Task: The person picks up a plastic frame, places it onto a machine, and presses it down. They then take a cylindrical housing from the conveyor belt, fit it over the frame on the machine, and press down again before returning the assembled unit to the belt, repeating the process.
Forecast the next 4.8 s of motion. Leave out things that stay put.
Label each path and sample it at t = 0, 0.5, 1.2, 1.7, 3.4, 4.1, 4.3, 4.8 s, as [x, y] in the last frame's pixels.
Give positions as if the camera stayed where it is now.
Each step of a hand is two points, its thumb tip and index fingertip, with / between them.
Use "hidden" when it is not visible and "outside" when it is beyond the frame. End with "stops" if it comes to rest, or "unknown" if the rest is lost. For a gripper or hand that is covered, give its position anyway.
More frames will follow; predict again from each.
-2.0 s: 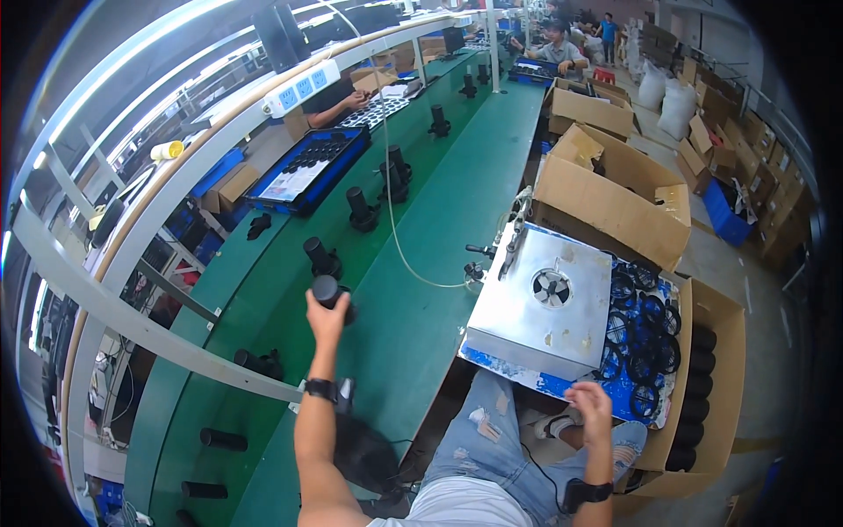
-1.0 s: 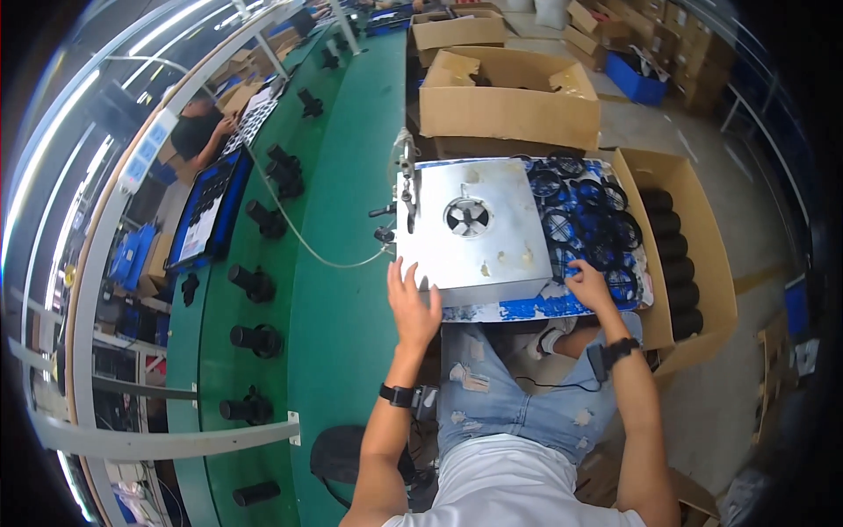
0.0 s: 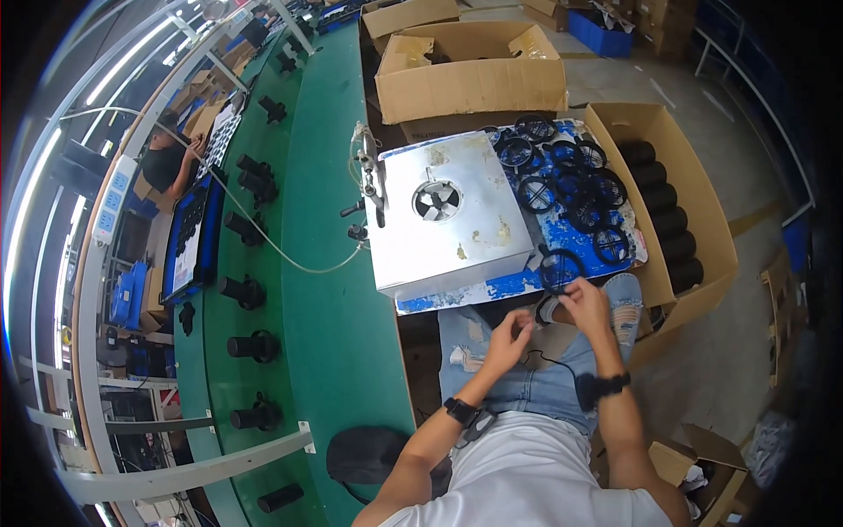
black plastic ring frame: [560, 271] [570, 327] [512, 296] [440, 205] [427, 195] [433, 195] stops
left hand: [531, 330]/[531, 317] [554, 324]/[555, 317] [515, 301]/[495, 287] [439, 204]/[425, 189] [339, 200]/[338, 209] [436, 218]/[428, 206] [454, 218]/[440, 208] [455, 220]/[442, 218]
right hand: [564, 300]/[573, 293] [596, 317]/[597, 306] [520, 296]/[524, 287] [452, 201]/[455, 184] [447, 224]/[462, 172] [445, 202]/[459, 172] [452, 191]/[461, 177] [453, 188]/[456, 181]

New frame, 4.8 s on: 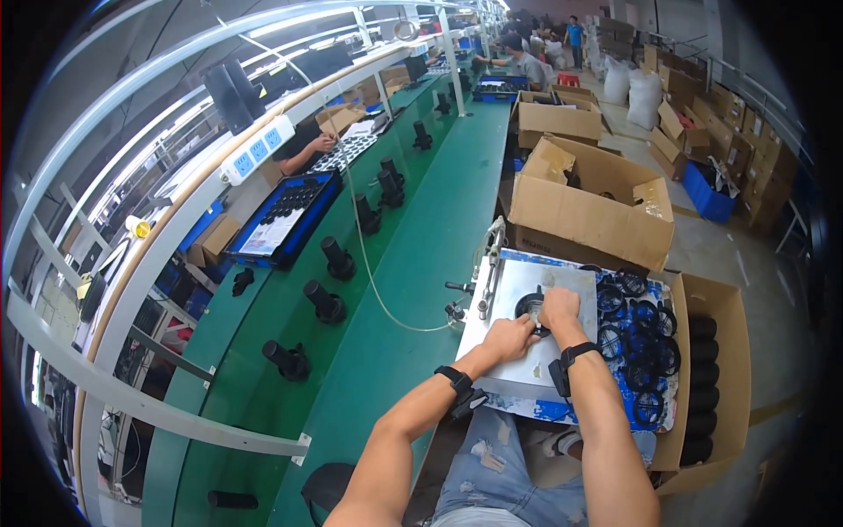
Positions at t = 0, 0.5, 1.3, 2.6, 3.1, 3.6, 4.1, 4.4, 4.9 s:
black cylindrical housing: [233, 499] [233, 499] hidden [604, 339] [561, 294] [559, 301] stops
left hand: [537, 339]/[527, 333] [518, 362]/[519, 342] [267, 411]/[256, 407] [516, 374]/[519, 363] [492, 348]/[490, 335] stops
right hand: [546, 311]/[551, 306] [566, 307]/[575, 310] [580, 313]/[583, 318] [608, 344]/[612, 299] [539, 291]/[545, 270] [533, 295]/[547, 280] [532, 297]/[541, 279] [535, 307]/[533, 287] [532, 298]/[539, 281]

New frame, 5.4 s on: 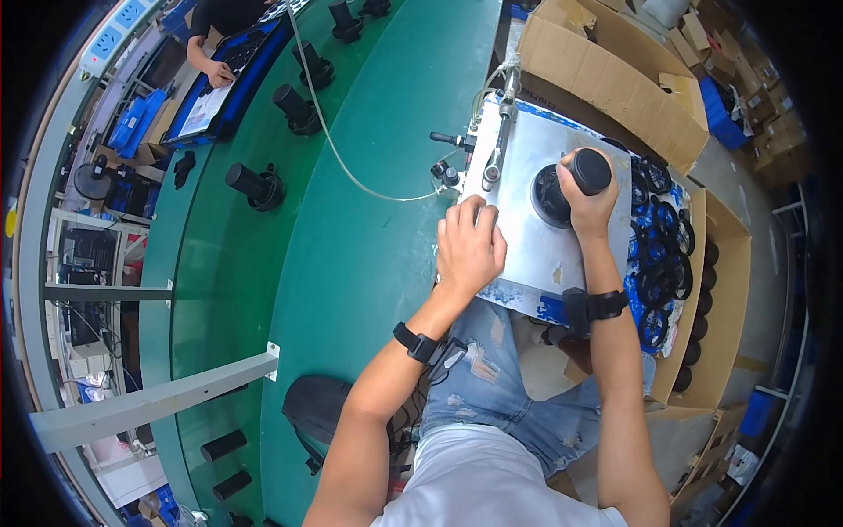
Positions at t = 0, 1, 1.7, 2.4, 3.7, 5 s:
black plastic ring frame: [557, 196] [557, 196] [563, 199] [755, 269] [260, 242] [270, 225]
black cylindrical housing: [578, 180] [577, 180] [579, 181] hidden [239, 235] [252, 220]
black plastic ring frame: [653, 328] [653, 328] [653, 328] [653, 328] [653, 328] [648, 366]
left hand: [494, 230]/[494, 214] [451, 147]/[443, 131] [450, 139]/[436, 126] [476, 210]/[449, 178] [241, 221]/[212, 229] [609, 351]/[617, 317]

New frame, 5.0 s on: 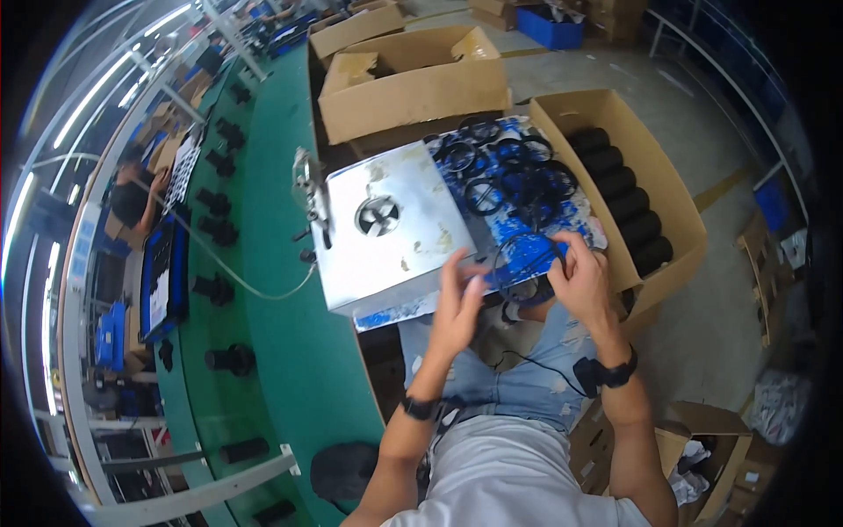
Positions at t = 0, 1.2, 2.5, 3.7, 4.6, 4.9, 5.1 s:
black plastic ring frame: [527, 267] [481, 318] [486, 238] [444, 246] [389, 202] [388, 208] [388, 209]
left hand: [480, 285]/[471, 257] [452, 314]/[464, 306] [477, 268]/[442, 243] [446, 251]/[425, 225] [379, 209]/[369, 197] [383, 212]/[370, 194] [383, 208]/[371, 187]
right hand: [561, 261]/[559, 241] [482, 308]/[480, 289] [495, 235]/[476, 190] [464, 245]/[455, 212] [404, 198]/[395, 179] [403, 204]/[390, 180] [394, 209]/[392, 181]

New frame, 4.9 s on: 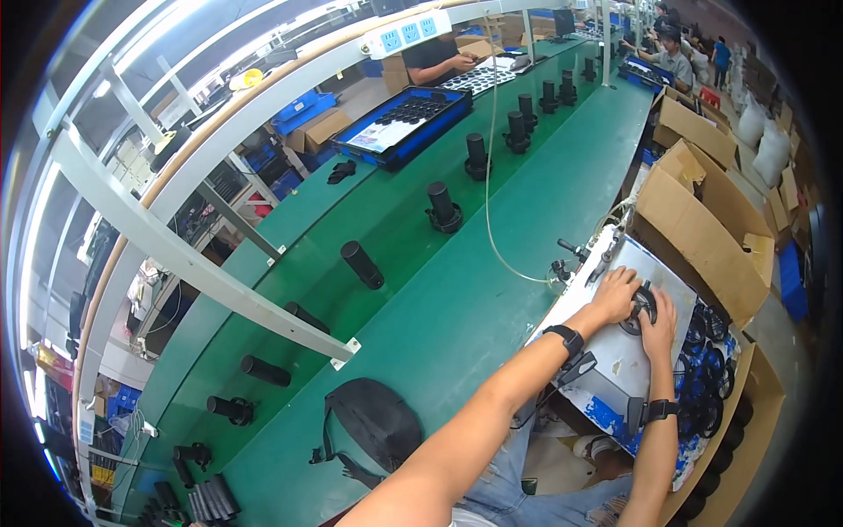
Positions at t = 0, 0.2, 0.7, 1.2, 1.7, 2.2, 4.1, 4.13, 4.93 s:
black cylindrical housing: [362, 265] [362, 265] [362, 265] [362, 265] [362, 265] [362, 265] [454, 255] [466, 264] [659, 398]
left hand: [631, 304]/[637, 282] [634, 302]/[642, 278] [635, 304]/[632, 286] [555, 227]/[557, 225] [558, 238]/[554, 238] [600, 237]/[597, 225] [459, 253]/[451, 228] [472, 258]/[467, 232] [607, 362]/[628, 380]
right hand: [644, 315]/[655, 290] [638, 312]/[656, 293] [630, 316]/[657, 289] [621, 309]/[633, 279] [621, 308]/[636, 285] [625, 307]/[644, 289] [635, 353]/[640, 348] [625, 353]/[632, 345] [692, 411]/[695, 345]

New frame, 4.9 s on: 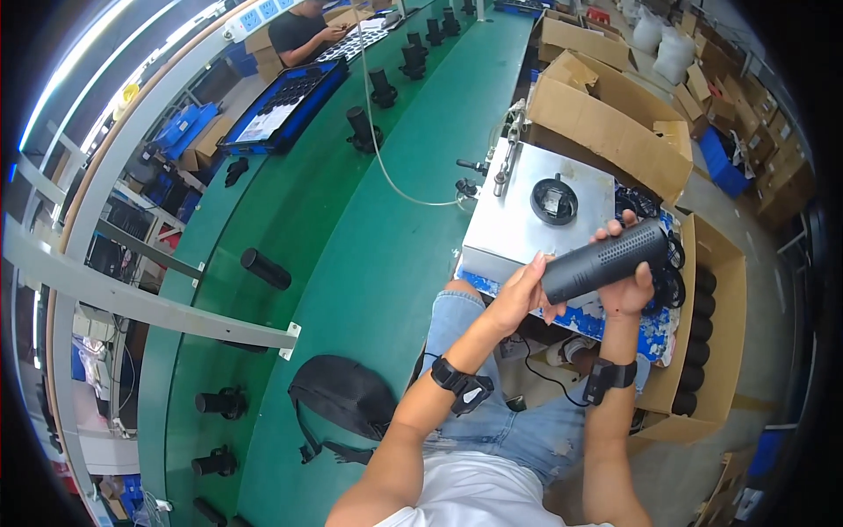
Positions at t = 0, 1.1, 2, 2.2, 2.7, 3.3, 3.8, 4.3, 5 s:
black plastic ring frame: [555, 202] [555, 202] [555, 202] [555, 202] [555, 202] [555, 202] [542, 147] [349, 191] hidden
black cylindrical housing: [603, 261] [554, 179] [554, 177] [555, 176] [555, 175] [563, 174] [552, 88] [332, 174] hidden
left hand: [536, 251]/[567, 265] [514, 297]/[523, 297] [516, 305]/[525, 306] [516, 305]/[525, 307] [468, 233]/[476, 234] [472, 165]/[460, 173] [484, 186]/[470, 141] [359, 173]/[331, 165] [323, 167]/[294, 156]
right hand: [646, 271]/[623, 212] [551, 179]/[572, 174] [553, 175]/[566, 170] [554, 176]/[565, 172] [553, 182]/[559, 176] [555, 188]/[565, 178] [555, 130]/[560, 91] [626, 313]/[625, 306] [630, 320]/[646, 298]

